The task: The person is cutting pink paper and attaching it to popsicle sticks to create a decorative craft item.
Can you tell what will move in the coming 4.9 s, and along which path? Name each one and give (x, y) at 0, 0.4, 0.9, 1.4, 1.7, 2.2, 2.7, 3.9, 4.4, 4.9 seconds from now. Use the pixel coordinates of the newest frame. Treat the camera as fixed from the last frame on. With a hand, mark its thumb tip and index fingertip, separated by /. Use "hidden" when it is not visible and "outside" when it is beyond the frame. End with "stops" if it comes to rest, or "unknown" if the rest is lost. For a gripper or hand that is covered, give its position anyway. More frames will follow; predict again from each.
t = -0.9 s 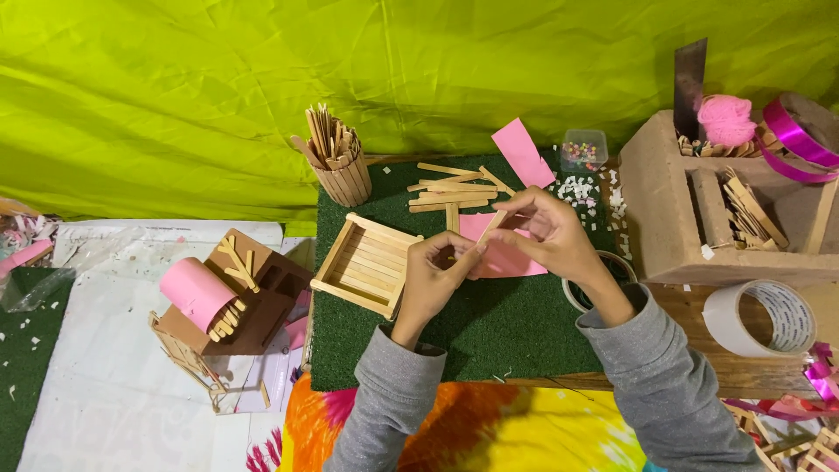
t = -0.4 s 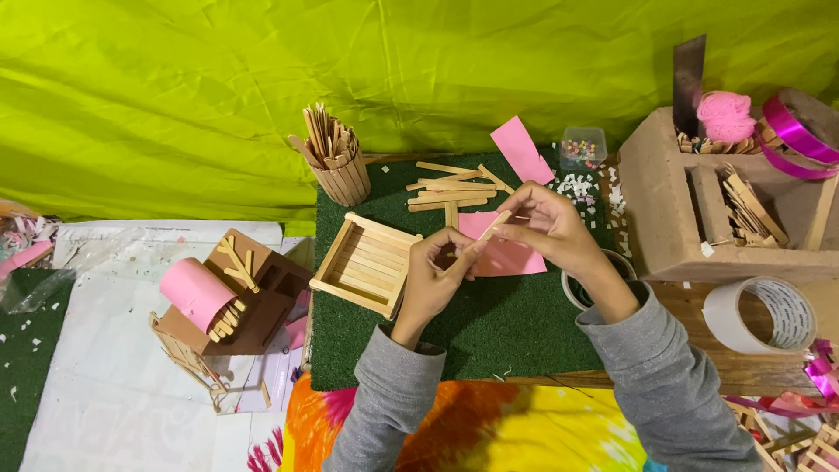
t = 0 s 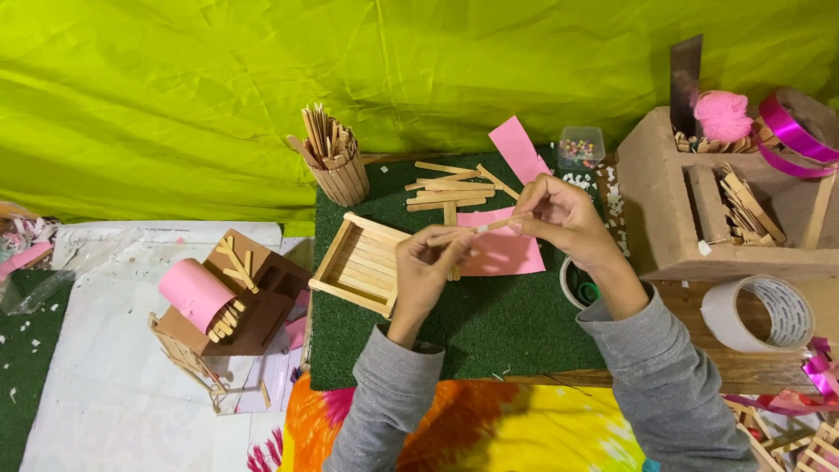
wooden popsicle stick: (480, 229) (476, 245) (475, 254) stops
right hand: (518, 223)/(525, 208) (487, 255)/(483, 238) (482, 254)/(481, 244) (480, 260)/(481, 259) (478, 259)/(478, 260) (478, 259)/(477, 261) (478, 261)/(478, 261) (480, 256)/(481, 256) stops

